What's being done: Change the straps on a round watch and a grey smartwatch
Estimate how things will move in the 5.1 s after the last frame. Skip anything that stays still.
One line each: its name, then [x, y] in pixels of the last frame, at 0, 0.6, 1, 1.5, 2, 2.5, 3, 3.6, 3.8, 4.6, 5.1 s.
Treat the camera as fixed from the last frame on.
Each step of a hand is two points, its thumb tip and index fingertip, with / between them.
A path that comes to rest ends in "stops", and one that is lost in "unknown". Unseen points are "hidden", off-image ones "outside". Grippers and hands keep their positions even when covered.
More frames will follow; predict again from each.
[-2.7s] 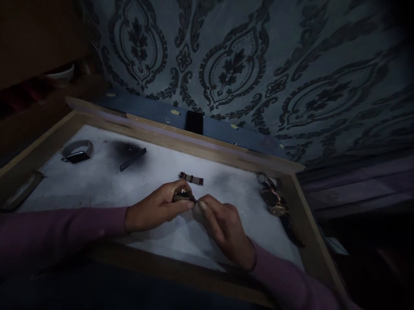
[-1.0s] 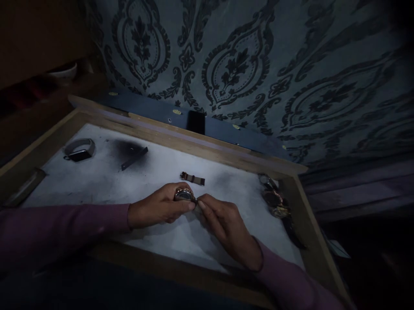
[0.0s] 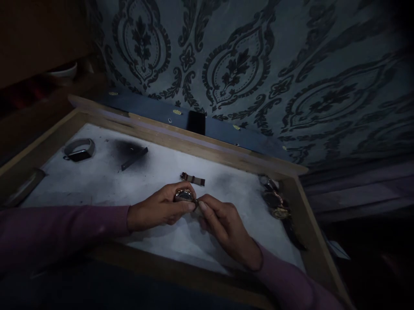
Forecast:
round metal watch case: [184, 196] [184, 196] [184, 195] [184, 195] [184, 196] [185, 201] [187, 207] [189, 199] [191, 198] [187, 201] [191, 190]
long brown leather strap: [200, 210] [200, 210] [200, 210] [201, 210] [200, 211] [198, 213] [201, 220] [198, 205] [198, 204] [201, 215] [205, 201]
left hand: [200, 205]/[194, 204] [198, 204]/[194, 202] [199, 203]/[193, 201] [199, 203]/[194, 201] [198, 204]/[192, 203] [194, 210]/[190, 210] [198, 224]/[191, 217] [195, 204]/[189, 205] [195, 204]/[190, 206] [203, 213]/[188, 210] [195, 205]/[204, 185]
right hand: [200, 203]/[201, 222] [200, 203]/[197, 220] [200, 203]/[197, 221] [201, 204]/[195, 219] [200, 204]/[197, 220] [199, 208]/[200, 222] [204, 217]/[199, 230] [197, 201]/[201, 219] [196, 200]/[201, 219] [202, 210]/[199, 224] [207, 195]/[205, 213]

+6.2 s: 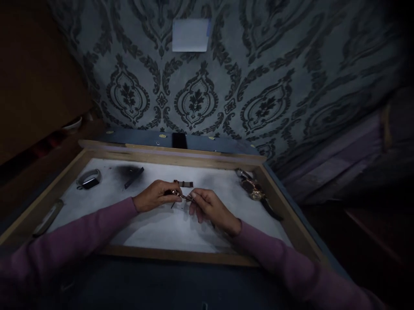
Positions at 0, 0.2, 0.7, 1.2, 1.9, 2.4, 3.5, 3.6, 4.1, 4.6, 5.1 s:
round metal watch case: [175, 193] [174, 195] [175, 204] [177, 203] [177, 204] [172, 192] [175, 202] [175, 203] [173, 198] stops
long brown leather strap: [190, 200] [188, 203] [190, 203] [192, 204] [193, 206] [194, 193] [201, 221] [201, 223] [197, 220] [188, 206] [188, 206]
left hand: [182, 199]/[181, 199] [183, 203]/[181, 202] [182, 205]/[174, 208] [183, 204]/[175, 205] [182, 218]/[179, 208] [179, 200]/[174, 195] [184, 214]/[176, 206] [185, 216]/[178, 208] [183, 212]/[177, 205] [185, 207]/[179, 205] [184, 204]/[179, 204]
right hand: [188, 191]/[189, 204] [189, 197]/[192, 208] [194, 194]/[191, 201] [192, 195]/[192, 207] [197, 195]/[196, 199] [207, 189]/[206, 197] [214, 189]/[209, 190] [212, 190]/[208, 193] [196, 196]/[196, 206] [187, 199]/[185, 209] [186, 200]/[187, 212]

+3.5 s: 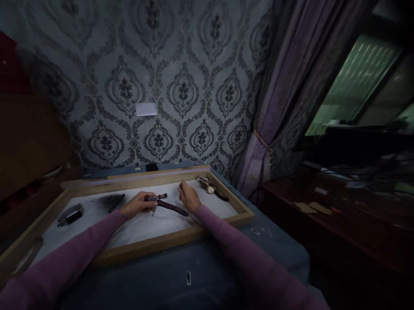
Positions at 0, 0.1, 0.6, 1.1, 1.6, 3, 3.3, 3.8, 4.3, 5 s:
long brown leather strap: [173, 208] [173, 209] [171, 209] [164, 203] stops
right hand: [180, 189]/[177, 191] [178, 190]/[177, 193] [167, 194]/[169, 203] [162, 198]/[162, 207] [162, 200]/[164, 209] [163, 196]/[158, 202] [163, 196]/[159, 205] [163, 198]/[161, 208] [163, 197]/[162, 208] [162, 197]/[159, 206]

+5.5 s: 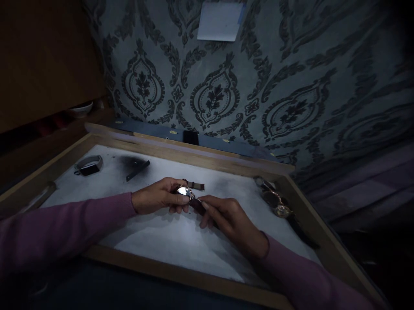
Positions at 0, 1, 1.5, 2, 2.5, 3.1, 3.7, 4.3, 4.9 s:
round metal watch case: [185, 193] [182, 196] [186, 201] [185, 204] [188, 205] [186, 208] [187, 205] [190, 203] [186, 201]
long brown leather strap: [199, 208] [202, 219] [203, 212] [201, 216] [201, 217] [202, 220] [202, 219] stops
left hand: [195, 201]/[190, 201] [195, 205]/[189, 203] [194, 208]/[190, 210] [198, 216]/[186, 214] [190, 211]/[185, 211] [199, 219]/[187, 215] [193, 213]/[185, 214] [193, 207]/[188, 209] [199, 209]/[187, 211]
right hand: [201, 202]/[189, 209] [196, 205]/[197, 220] [203, 204]/[207, 222] [205, 213]/[207, 229] [197, 205]/[206, 226] [210, 216]/[206, 231] [198, 206]/[207, 228] [196, 201]/[204, 224] [201, 209]/[207, 223]

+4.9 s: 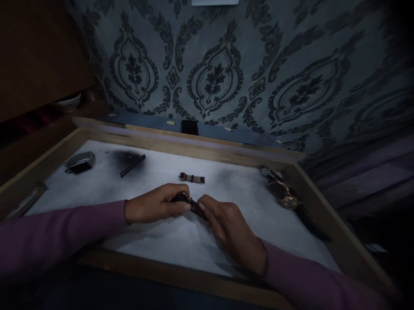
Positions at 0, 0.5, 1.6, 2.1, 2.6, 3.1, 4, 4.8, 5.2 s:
round metal watch case: [182, 198] [185, 201] [182, 198] [183, 203] [183, 200] [183, 198] [182, 201] [184, 206] [186, 209]
long brown leather strap: [201, 213] [202, 216] [201, 213] [201, 217] [202, 216] [202, 214] [208, 214] [213, 231] [219, 240]
left hand: [197, 206]/[184, 209] [192, 208]/[184, 210] [196, 208]/[188, 209] [198, 214]/[188, 215] [197, 211]/[189, 210] [197, 207]/[188, 207] [199, 217]/[190, 212] [198, 225]/[191, 222] [195, 223]/[193, 224]
right hand: [200, 205]/[206, 221] [196, 204]/[207, 223] [198, 205]/[207, 223] [201, 213]/[212, 229] [202, 209]/[210, 225] [200, 205]/[207, 222] [205, 205]/[216, 227] [202, 209]/[206, 215] [193, 211]/[200, 227]

